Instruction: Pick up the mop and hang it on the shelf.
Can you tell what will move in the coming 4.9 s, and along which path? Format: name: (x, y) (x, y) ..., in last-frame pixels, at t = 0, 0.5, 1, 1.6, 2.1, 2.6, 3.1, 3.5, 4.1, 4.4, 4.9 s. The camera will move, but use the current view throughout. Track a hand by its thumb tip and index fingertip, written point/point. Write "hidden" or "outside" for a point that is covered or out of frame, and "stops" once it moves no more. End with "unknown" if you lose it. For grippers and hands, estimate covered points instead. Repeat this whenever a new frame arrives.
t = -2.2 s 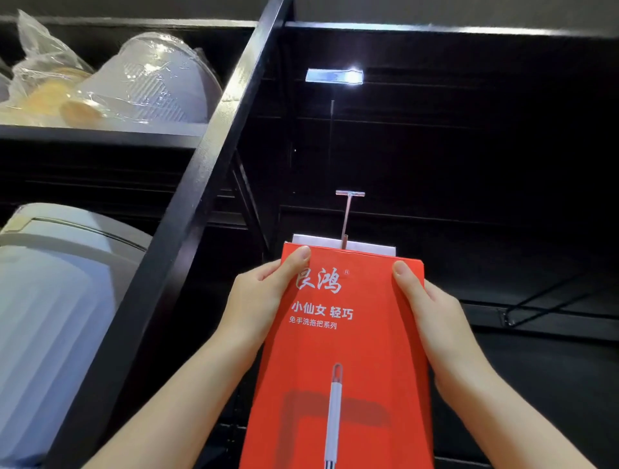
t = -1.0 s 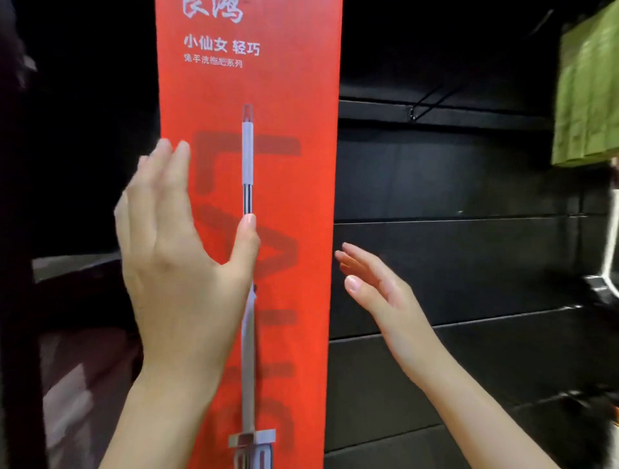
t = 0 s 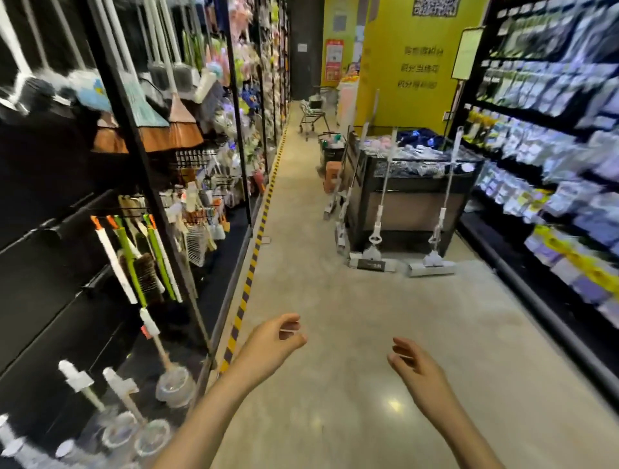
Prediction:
white sponge mop with steel pole: (447, 196) (447, 196) (447, 196) (447, 196) (447, 196) (447, 196) (443, 196) (448, 199) (455, 183) (455, 180) (441, 197)
left hand: (306, 334)/(302, 317) (327, 264)/(322, 260) (419, 213)/(416, 212) (427, 183)/(423, 183) (450, 158)/(446, 158) (450, 160)/(444, 162) (456, 165)/(446, 170) (462, 168)/(451, 173) (475, 149)/(469, 153) (472, 147)/(469, 151) (462, 155)/(466, 154)
right hand: (387, 357)/(388, 341) (387, 259)/(387, 253) (458, 230)/(458, 229) (464, 172)/(462, 173) (474, 160)/(473, 160) (468, 151)/(466, 151) (453, 151)/(452, 150) (461, 153)/(458, 155) (477, 121)/(474, 124) (482, 111)/(477, 113) (476, 128)/(469, 134)

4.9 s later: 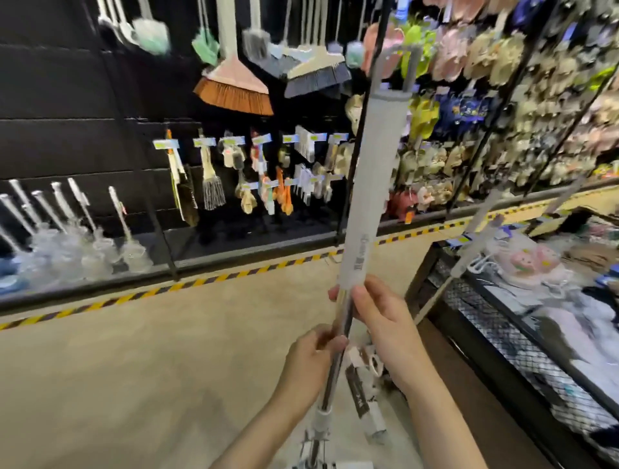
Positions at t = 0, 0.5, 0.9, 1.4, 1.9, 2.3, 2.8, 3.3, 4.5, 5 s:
white sponge mop with steel pole: (331, 382) (174, 321) (106, 273) (57, 213) (4, 168) outside outside outside outside outside
left hand: (346, 334)/(350, 341) (152, 252)/(153, 257) (57, 193)/(64, 196) outside outside outside outside outside outside outside
right hand: (353, 284)/(334, 285) (125, 201)/(115, 200) (30, 152)/(21, 153) outside outside outside outside outside outside outside

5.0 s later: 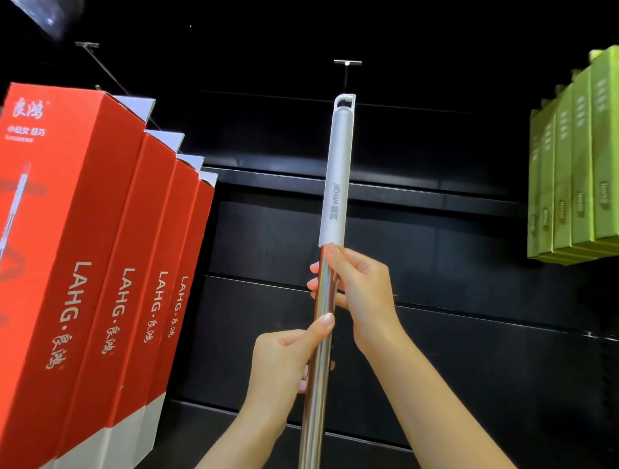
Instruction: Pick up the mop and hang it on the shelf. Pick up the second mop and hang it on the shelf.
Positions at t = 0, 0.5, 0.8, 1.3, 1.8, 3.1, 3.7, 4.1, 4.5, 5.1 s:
white sponge mop with steel pole: (313, 425) (307, 443) (296, 451) (290, 442) (304, 414) (303, 402) stops
left hand: (330, 317)/(322, 348) (322, 324)/(314, 356) (316, 329)/(304, 360) (312, 329)/(313, 351) (318, 327)/(321, 344) (316, 323)/(319, 333) (317, 332)/(317, 330) (305, 342)/(297, 326) outside/(376, 463) unknown
right hand: (326, 242)/(320, 247) (322, 259)/(316, 262) (319, 231)/(322, 226) (311, 239)/(321, 230) (317, 251)/(322, 243) (317, 260)/(322, 253) (317, 261)/(322, 255) (330, 308)/(339, 287) outside unknown

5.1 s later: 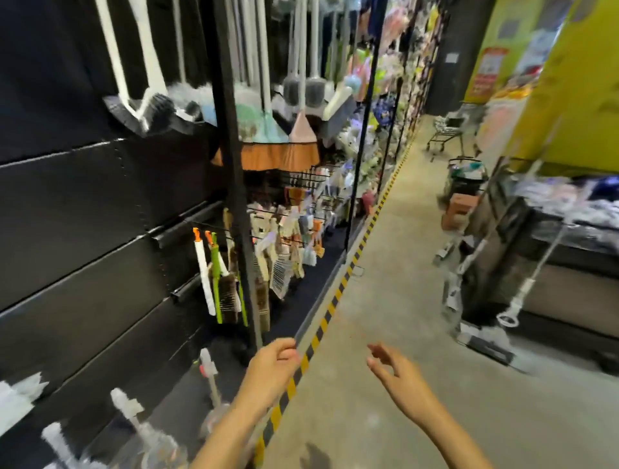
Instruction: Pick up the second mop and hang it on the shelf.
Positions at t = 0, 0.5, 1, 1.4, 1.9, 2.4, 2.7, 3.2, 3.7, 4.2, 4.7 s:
white sponge mop with black label: (540, 266) (540, 266) (540, 266) (540, 266) (540, 266) (538, 264) (536, 269) (538, 269) (537, 276) (518, 345) (462, 459)
left hand: (302, 357)/(304, 347) (512, 346)/(506, 338) (515, 266)/(506, 263) (561, 233)/(553, 232) (549, 216)/(542, 216) (541, 213)/(536, 211) (549, 214)/(543, 212) (576, 225)/(560, 226) (577, 239)/(551, 242) (591, 285)/(600, 280) (535, 361)/(546, 355)
right hand: (365, 361)/(363, 347) outside/(615, 387) (595, 278)/(590, 276) (616, 263)/(612, 263) (591, 211)/(589, 211) (574, 198)/(576, 198) (574, 202)/(571, 203) (581, 204)/(582, 203) (596, 196)/(598, 191) outside (616, 280)/(585, 282)

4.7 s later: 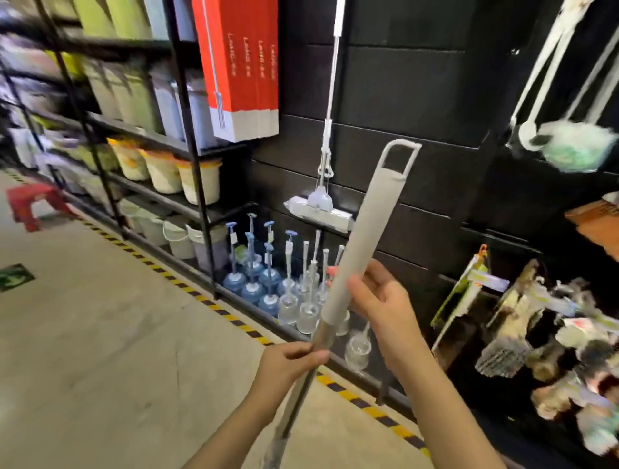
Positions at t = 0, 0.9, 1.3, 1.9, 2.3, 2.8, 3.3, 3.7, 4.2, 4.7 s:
white sponge mop with black label: (293, 411) (273, 241) (282, 192) (291, 165) (307, 143) (315, 108) (315, 82) (313, 75) (320, 83) (320, 98)
left hand: (327, 356)/(329, 360) (265, 162)/(264, 178) (280, 119)/(279, 139) (289, 94)/(295, 106) (296, 79)/(306, 93) (300, 52)/(310, 65) (295, 31)/(306, 49) (295, 21)/(307, 36) (301, 34)/(311, 52) (309, 39)/(310, 60)
right hand: (344, 277)/(343, 260) (259, 119)/(259, 120) (276, 82)/(279, 84) (291, 66)/(294, 65) (299, 54)/(304, 53) (297, 26)/(302, 24) (294, 2)/outside outside (302, 4)/(304, 2) (311, 11)/(312, 13)

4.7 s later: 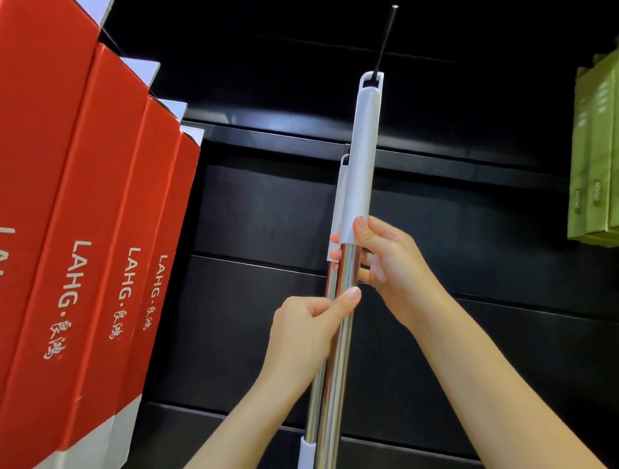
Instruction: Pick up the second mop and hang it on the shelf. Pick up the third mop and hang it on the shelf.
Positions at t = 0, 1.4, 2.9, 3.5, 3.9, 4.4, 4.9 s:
white sponge mop with black label: (330, 425) (309, 409) hidden hidden hidden hidden hidden
left hand: (363, 288)/(332, 334) (336, 296)/(339, 308) unknown
right hand: (354, 217)/(338, 219) (329, 245)/(333, 241) unknown

